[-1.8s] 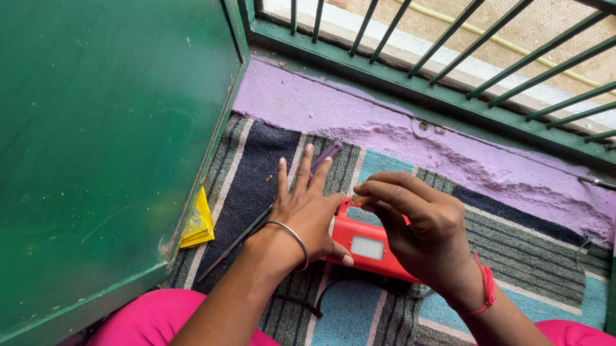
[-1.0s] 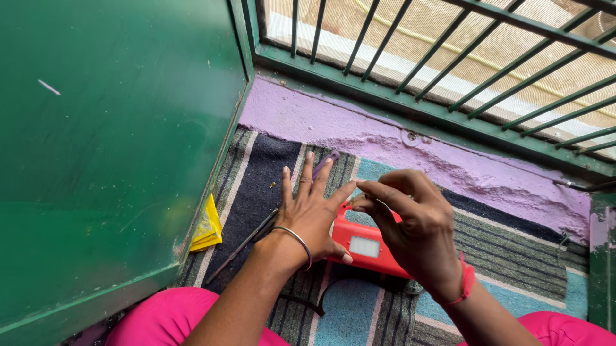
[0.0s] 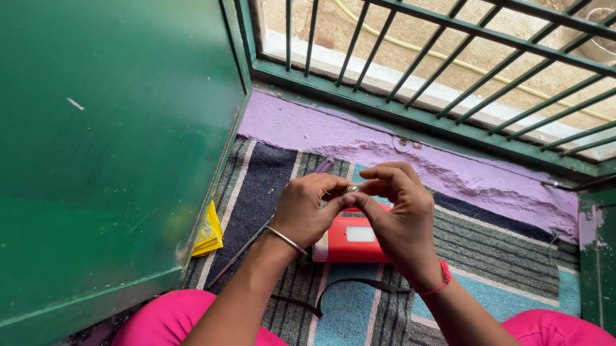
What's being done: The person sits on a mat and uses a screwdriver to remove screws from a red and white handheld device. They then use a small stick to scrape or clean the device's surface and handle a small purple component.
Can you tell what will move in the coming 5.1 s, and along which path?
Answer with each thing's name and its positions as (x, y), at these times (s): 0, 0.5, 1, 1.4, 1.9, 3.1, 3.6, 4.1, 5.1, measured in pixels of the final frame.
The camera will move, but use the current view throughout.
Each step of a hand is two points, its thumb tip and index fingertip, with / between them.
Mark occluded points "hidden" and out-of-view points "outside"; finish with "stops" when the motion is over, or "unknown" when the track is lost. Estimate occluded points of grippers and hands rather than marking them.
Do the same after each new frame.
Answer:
red and white flashlight with strap: (368, 238) (368, 234) (372, 236) (366, 237) (368, 239) (366, 238) (366, 237) (358, 242) (360, 258)
small clear tester screwdriver: (352, 190) (344, 186) (344, 194) (344, 201) (345, 206) (349, 202) (342, 206) (337, 207) hidden
left hand: (352, 198)/(350, 184) (380, 247)/(330, 195) (371, 239)/(339, 199) (375, 240)/(339, 205) (374, 242)/(339, 202) (373, 239)/(336, 205) (376, 240)/(340, 202) (378, 242)/(337, 203) (381, 238)/(339, 190)
right hand: (347, 194)/(356, 178) (338, 188)/(349, 174) (351, 218)/(329, 204) (342, 207)/(340, 190) (345, 211)/(339, 190) (340, 207)/(348, 182) (340, 211)/(329, 191) (356, 216)/(354, 206) (345, 228)/(328, 210)

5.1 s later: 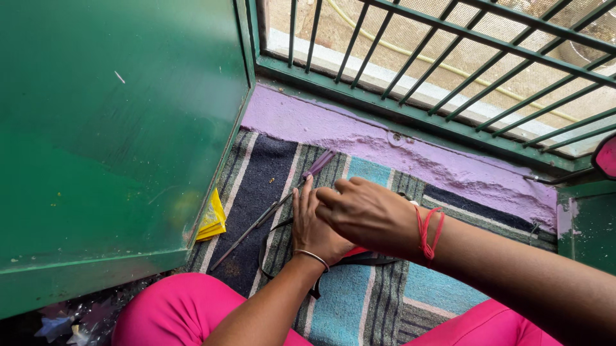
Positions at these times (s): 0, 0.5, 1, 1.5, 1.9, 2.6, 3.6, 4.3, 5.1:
red and white flashlight with strap: (356, 248) (356, 239) (366, 235) (367, 236) (368, 236) (368, 236) (368, 236) (368, 236) (373, 231)
small clear tester screwdriver: hidden hidden hidden hidden (406, 184) (396, 162) (395, 167) (411, 171) (491, 223)
left hand: (376, 230)/(336, 185) (376, 234)/(334, 190) (377, 237)/(340, 198) (379, 240)/(333, 196) (344, 213)/(334, 196) (349, 194)/(337, 183) (354, 196)/(334, 185) (355, 199)/(345, 179) (345, 208)/(340, 204)
right hand: (343, 217)/(327, 200) (349, 201)/(346, 183) (342, 194)/(351, 176) (335, 198)/(344, 182) (350, 198)/(332, 188) (347, 187)/(339, 164) (344, 184)/(347, 177) (351, 187)/(333, 170) (493, 208)/(492, 209)

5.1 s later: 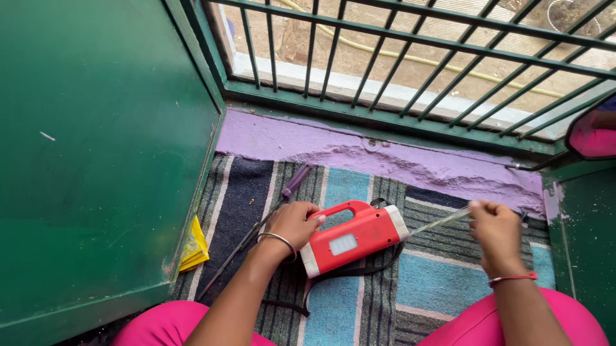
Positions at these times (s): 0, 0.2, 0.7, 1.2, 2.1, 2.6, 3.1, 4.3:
red and white flashlight with strap: (354, 237) (351, 236) (367, 197) (363, 209) (362, 205) (364, 197) stops
small clear tester screwdriver: (441, 222) (482, 260) (482, 260) (482, 260) (482, 260) (482, 260) (482, 260) (407, 139)
left hand: (324, 218)/(320, 215) (324, 216)/(320, 214) (342, 211)/(345, 194) (330, 208)/(322, 177) (324, 194)/(318, 173) (327, 193)/(317, 172) (324, 190)/(318, 166) (335, 202)/(327, 159)
right hand: (471, 197)/(472, 199) (413, 219)/(427, 206) (420, 184)/(394, 188) (387, 223)/(397, 188) (405, 178)/(399, 215) (416, 195)/(409, 214) (431, 228)/(439, 213) (405, 157)/(412, 143)

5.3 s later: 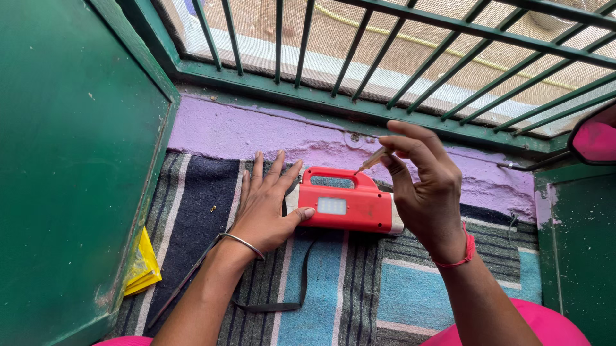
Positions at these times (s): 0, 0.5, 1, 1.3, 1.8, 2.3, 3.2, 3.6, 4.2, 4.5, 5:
red and white flashlight with strap: (346, 204) (347, 203) (347, 204) (348, 204) (347, 204) (348, 205) (348, 198) (334, 196) (322, 213) (315, 212) (308, 215)
small clear tester screwdriver: (375, 159) (377, 157) (381, 157) (385, 155) (385, 156) (387, 157) (441, 202) (458, 217) stops
left hand: (311, 214)/(299, 162) (311, 213)/(299, 159) (311, 215)/(299, 160) (311, 215)/(299, 160) (311, 214)/(298, 160) (312, 215)/(297, 160) (302, 212)/(311, 170) (308, 236)/(330, 227) (291, 183)/(293, 173) (300, 181)/(286, 175) (296, 234)/(306, 234)
right hand: (383, 157)/(385, 142) (386, 154)/(388, 138) (389, 155)/(387, 136) (394, 151)/(395, 127) (399, 151)/(394, 134) (399, 155)/(393, 136) (418, 181)/(396, 181) (384, 205)/(387, 196) (379, 235)/(391, 229) (367, 229)/(375, 227) (385, 246)/(382, 237)

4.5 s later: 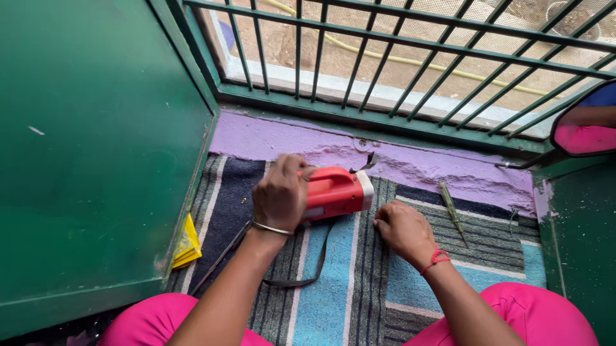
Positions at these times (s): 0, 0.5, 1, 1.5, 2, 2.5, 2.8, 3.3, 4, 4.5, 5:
red and white flashlight with strap: (325, 194) (320, 199) (320, 184) (317, 182) (317, 182) (317, 182) (317, 182) (319, 178) (328, 185) (337, 226) (353, 243)
small clear tester screwdriver: (450, 210) (450, 210) (450, 210) (450, 210) (450, 210) (450, 210) (450, 210) (450, 210) (454, 196) (449, 195) (440, 188)
tiny metal screw: hidden hidden hidden (362, 217) (354, 206) (359, 207) (397, 194) hidden hidden hidden hidden
left hand: (313, 172)/(302, 167) (310, 219)/(319, 219) (319, 224)/(319, 227) (326, 222)/(324, 222) (350, 205)/(352, 205) (353, 207)/(361, 209) (343, 197)/(344, 187) (321, 210)/(313, 160) (323, 218)/(330, 176) (320, 248)/(339, 212) (337, 275)/(361, 224)
right hand: (374, 221)/(381, 220) (389, 234)/(387, 226) (384, 226)/(380, 217) (366, 219)/(366, 217) (367, 214)/(357, 205) (364, 208)/(363, 194) (398, 198)/(396, 188) (483, 187)/(480, 184) (439, 202)/(455, 201) (440, 193)/(443, 194) (427, 200)/(432, 163)

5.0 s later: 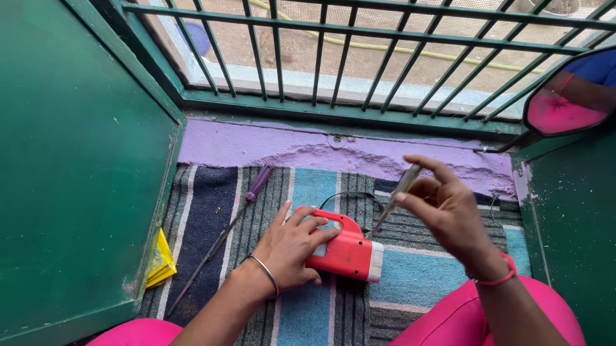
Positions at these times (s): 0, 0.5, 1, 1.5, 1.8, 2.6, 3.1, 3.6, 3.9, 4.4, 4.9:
red and white flashlight with strap: (332, 247) (307, 213) (310, 207) (308, 206) (307, 207) (309, 206) stops
small clear tester screwdriver: (398, 194) (362, 184) (351, 178) (324, 173) (315, 174) (326, 182) (330, 178) (325, 177) (333, 166) (392, 184) (377, 190)
left hand: (318, 282)/(339, 227) (286, 232)/(304, 195) (290, 232)/(306, 189) (308, 239)/(304, 190) (315, 233)/(308, 186) (315, 233)/(309, 188) (315, 232)/(310, 188) (317, 232)/(311, 186) (315, 232)/(309, 186) (305, 235)/(311, 186) (304, 231)/(312, 183)
right hand: (401, 199)/(404, 160) (366, 198)/(380, 170) (358, 200)/(372, 177) (335, 189)/(334, 170) (336, 188)/(323, 164) (340, 192)/(329, 184) (341, 190)/(334, 179) (338, 191)/(338, 174) (368, 172)/(363, 158) (398, 172)/(396, 167) (369, 190)/(379, 183)

